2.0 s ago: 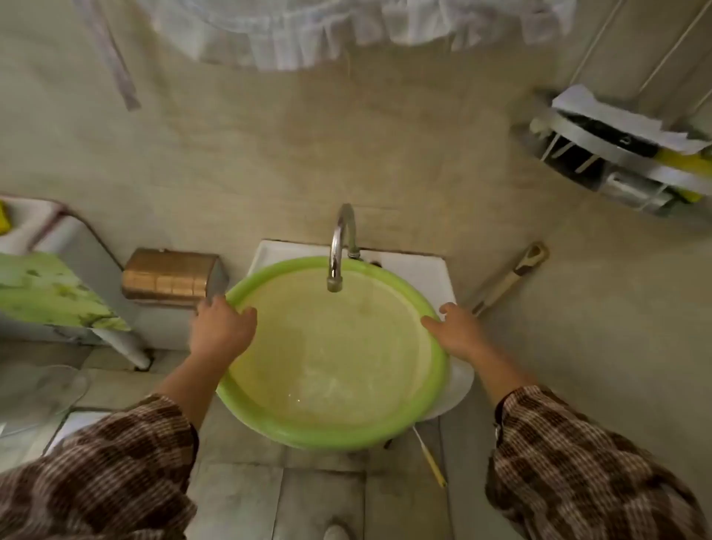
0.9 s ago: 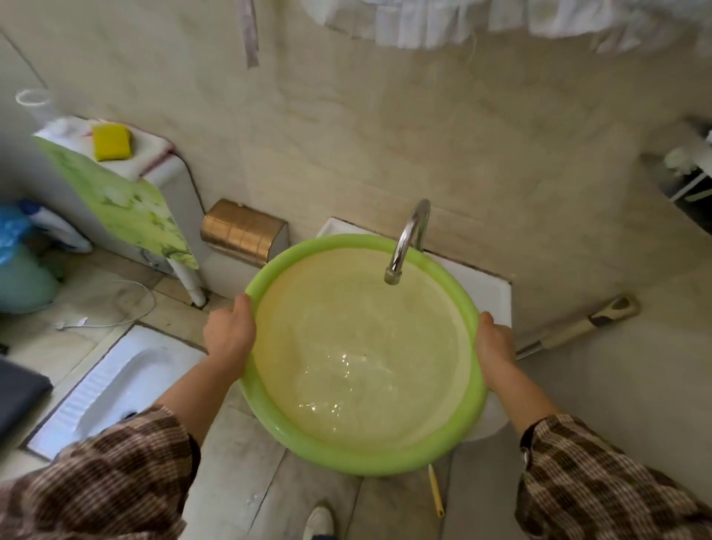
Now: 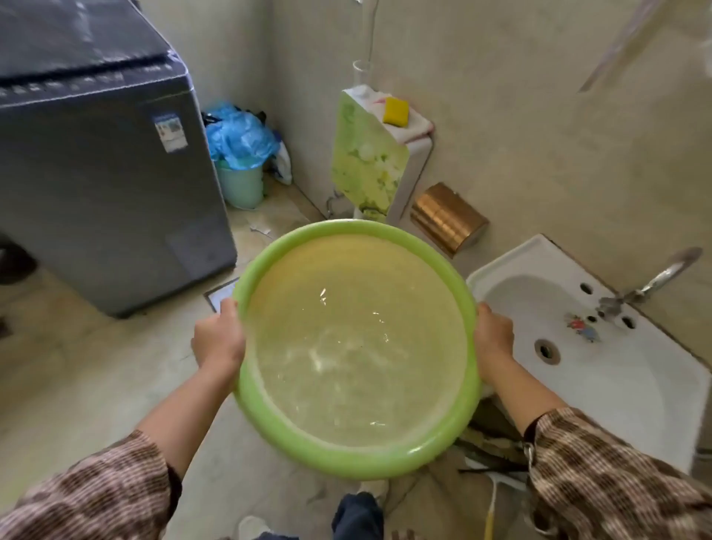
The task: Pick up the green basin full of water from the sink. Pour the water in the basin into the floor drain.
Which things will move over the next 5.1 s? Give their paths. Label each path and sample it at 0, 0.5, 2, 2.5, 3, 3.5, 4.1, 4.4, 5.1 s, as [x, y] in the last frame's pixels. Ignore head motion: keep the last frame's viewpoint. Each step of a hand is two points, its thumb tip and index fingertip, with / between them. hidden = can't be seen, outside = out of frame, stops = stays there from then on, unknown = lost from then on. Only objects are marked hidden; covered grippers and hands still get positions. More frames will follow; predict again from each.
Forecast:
green plastic basin: [356, 347] [119, 358] outside [32, 371] [31, 358] [27, 352] [31, 347] [30, 341] [22, 334]
left hand: [226, 302]/[239, 330] outside outside outside outside outside outside [3, 380]/outside [5, 370]/outside
right hand: [479, 306]/[468, 321] [226, 262]/[236, 275] [37, 311]/[44, 319] [71, 317]/[79, 327] [62, 305]/[76, 313] [81, 334]/[88, 335] [79, 350]/[83, 345] [78, 332]/[81, 329] [58, 328]/[64, 312]

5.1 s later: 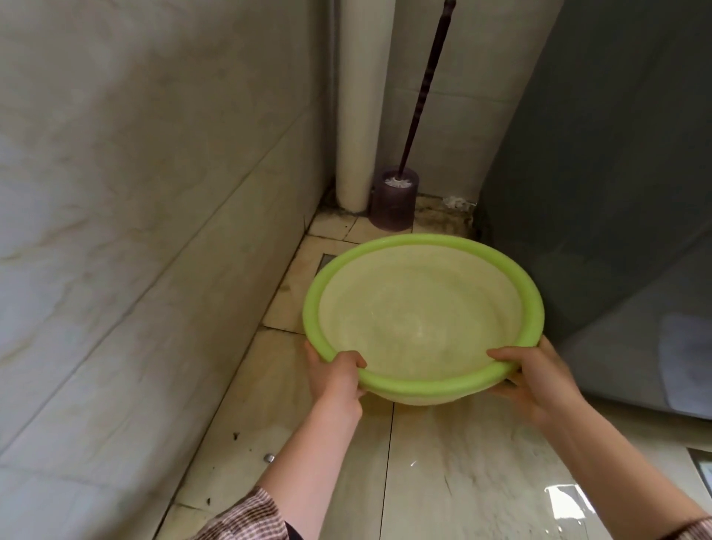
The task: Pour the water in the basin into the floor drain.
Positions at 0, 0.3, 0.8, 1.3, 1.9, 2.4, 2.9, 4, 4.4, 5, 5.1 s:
green plastic basin: [423, 317] [424, 307] [427, 294] [430, 291] [431, 284] [431, 285] [432, 285] [422, 281] [426, 280] [432, 275] [432, 274]
left hand: [359, 366]/[314, 331] [375, 349]/[332, 325] [407, 343]/[354, 330] [409, 337]/[358, 325] [390, 330]/[365, 318] [381, 335]/[368, 322] [383, 333]/[374, 320] [371, 323]/[349, 305] [371, 322]/[358, 305] [376, 319]/[369, 306] [376, 320]/[370, 305]
right hand: [488, 352]/[503, 323] [499, 326]/[509, 309] [504, 310]/[518, 288] [506, 304]/[519, 282] [505, 294]/[519, 274] [506, 297]/[516, 277] [507, 295]/[519, 276] [489, 307]/[500, 300] [493, 298]/[506, 293] [497, 284]/[516, 276] [497, 282]/[515, 275]

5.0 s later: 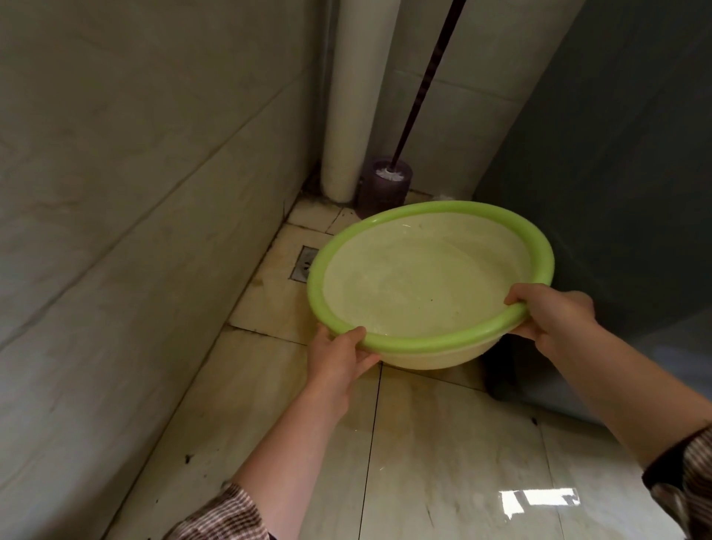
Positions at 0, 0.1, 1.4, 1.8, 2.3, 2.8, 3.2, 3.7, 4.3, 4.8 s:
right hand: [503, 299]/[522, 291] [502, 297]/[522, 290] [497, 301]/[514, 295] [500, 305]/[517, 298] [500, 300]/[515, 296] [495, 289]/[514, 285] stops

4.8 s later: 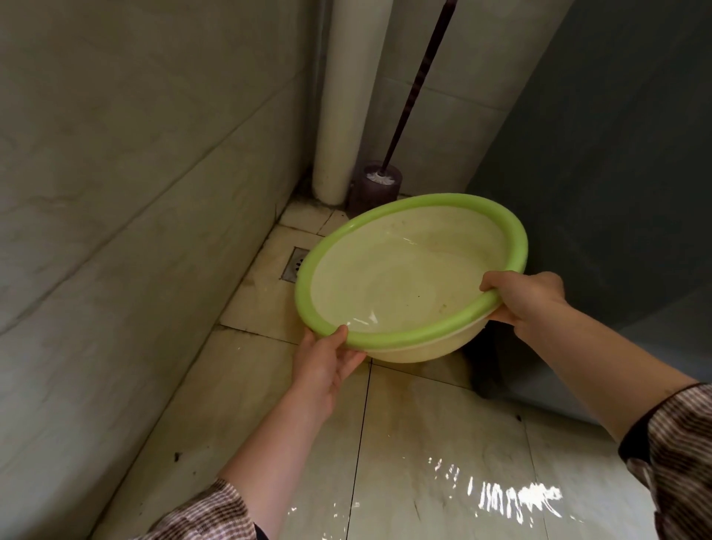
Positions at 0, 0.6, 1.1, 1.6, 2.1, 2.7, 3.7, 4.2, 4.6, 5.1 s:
green plastic basin: [411, 276] [419, 275] [416, 272] [416, 272] [416, 272] [413, 270] [413, 267] [412, 265] [412, 263] [408, 259]
right hand: [477, 285]/[496, 279] [485, 280]/[506, 270] [483, 276]/[504, 268] [482, 275]/[504, 267] [482, 274]/[504, 268] [478, 269]/[499, 266] [480, 261]/[489, 266] [479, 258]/[487, 266] [466, 263]/[489, 257] [434, 286]/[472, 257]

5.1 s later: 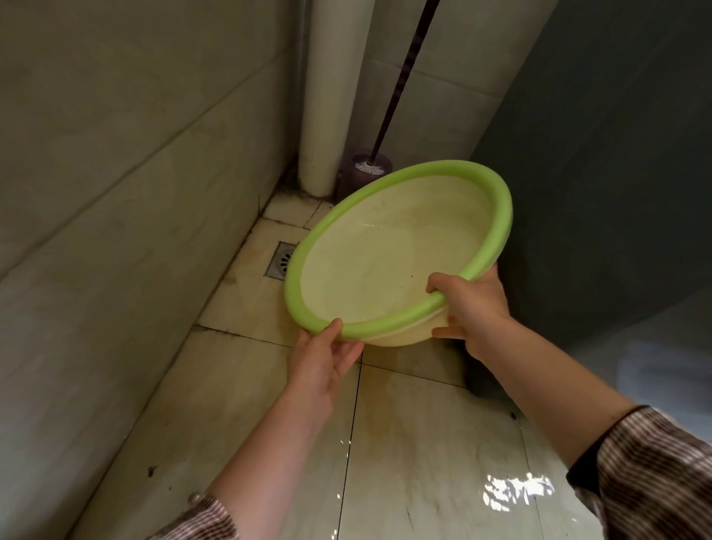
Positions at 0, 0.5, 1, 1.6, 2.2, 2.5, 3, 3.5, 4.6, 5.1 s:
green plastic basin: [398, 254] [394, 252] [397, 254] [402, 253] [407, 259] [404, 251] [403, 245] [402, 234] [403, 211] [398, 208]
left hand: [345, 320]/[338, 312] [342, 323]/[337, 316] [338, 315]/[331, 307] [348, 320]/[340, 310] [350, 324]/[343, 319] [348, 320]/[340, 316] [346, 314]/[340, 312] [347, 310]/[342, 307] [349, 295]/[344, 291] [345, 294]/[338, 293]
right hand: [426, 283]/[466, 252] [418, 289]/[459, 255] [418, 285]/[456, 258] [433, 280]/[459, 252] [439, 284]/[466, 254] [438, 276]/[468, 243] [437, 267]/[466, 236] [435, 257]/[469, 225] [438, 231]/[475, 194] [433, 228]/[471, 188]

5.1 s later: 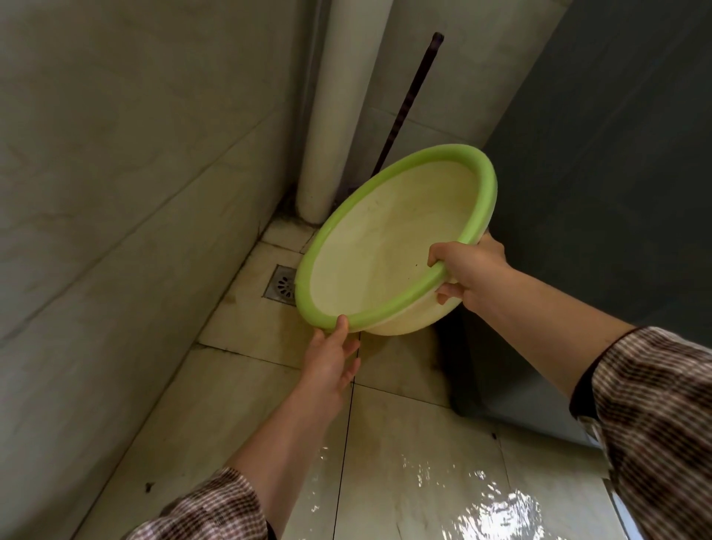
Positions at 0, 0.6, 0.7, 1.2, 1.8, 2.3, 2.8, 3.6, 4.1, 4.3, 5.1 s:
green plastic basin: [396, 241] [394, 234] [393, 233] [391, 226] [387, 219] [386, 213] [385, 207] [378, 202] [361, 197] [352, 194] [348, 208]
left hand: [347, 316]/[339, 315] [343, 313]/[337, 310] [344, 313]/[339, 311] [345, 313]/[349, 318] [346, 313]/[349, 317] [350, 315]/[353, 318] [350, 311]/[354, 315] [343, 311]/[350, 315] [333, 309]/[341, 313] [326, 307]/[336, 313] [328, 325]/[339, 326]
right hand: [427, 260]/[459, 226] [424, 253]/[452, 219] [425, 251]/[451, 214] [423, 245]/[452, 207] [417, 238]/[444, 201] [412, 236]/[442, 194] [410, 232]/[445, 189] [396, 226]/[436, 174] [373, 221]/[412, 162] [360, 219]/[397, 154] [325, 241]/[355, 162]

